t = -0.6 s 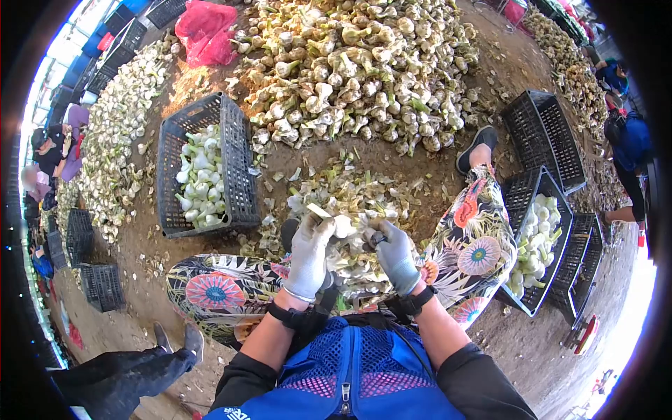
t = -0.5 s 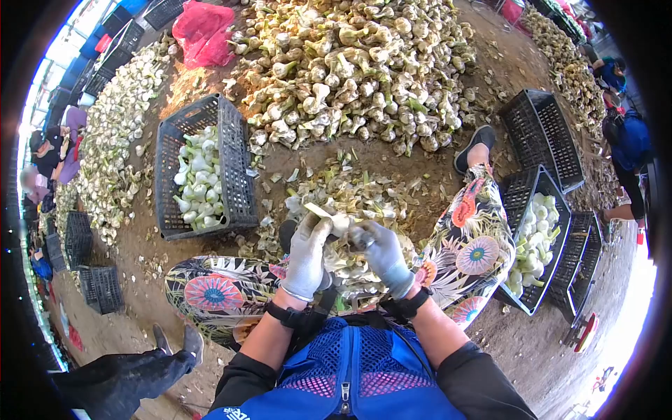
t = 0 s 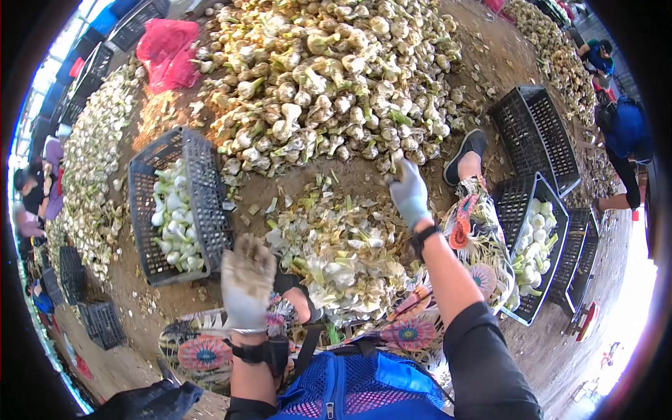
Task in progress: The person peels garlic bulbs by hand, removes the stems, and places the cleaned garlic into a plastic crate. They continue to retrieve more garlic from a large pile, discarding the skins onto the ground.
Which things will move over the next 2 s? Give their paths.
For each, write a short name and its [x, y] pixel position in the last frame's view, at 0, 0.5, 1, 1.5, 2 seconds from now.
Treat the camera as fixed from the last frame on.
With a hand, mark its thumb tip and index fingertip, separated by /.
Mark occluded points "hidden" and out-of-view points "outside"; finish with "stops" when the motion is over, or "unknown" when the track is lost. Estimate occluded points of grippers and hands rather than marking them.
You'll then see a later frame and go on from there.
unpeeled brownish garlic bulb: [397, 161] [362, 177] [329, 276] [326, 295] [325, 288]
small dark knife: [390, 180] [366, 185] [348, 274] [347, 294] [350, 287]
left hand: [224, 253]/[240, 243] [311, 236]/[322, 229] [335, 293]/[320, 267] [327, 305]/[319, 280] [330, 302]/[315, 279]
right hand: [392, 180]/[397, 160] [364, 182]/[363, 165] [337, 267]/[337, 264] [341, 288]/[343, 286] [339, 286]/[340, 280]

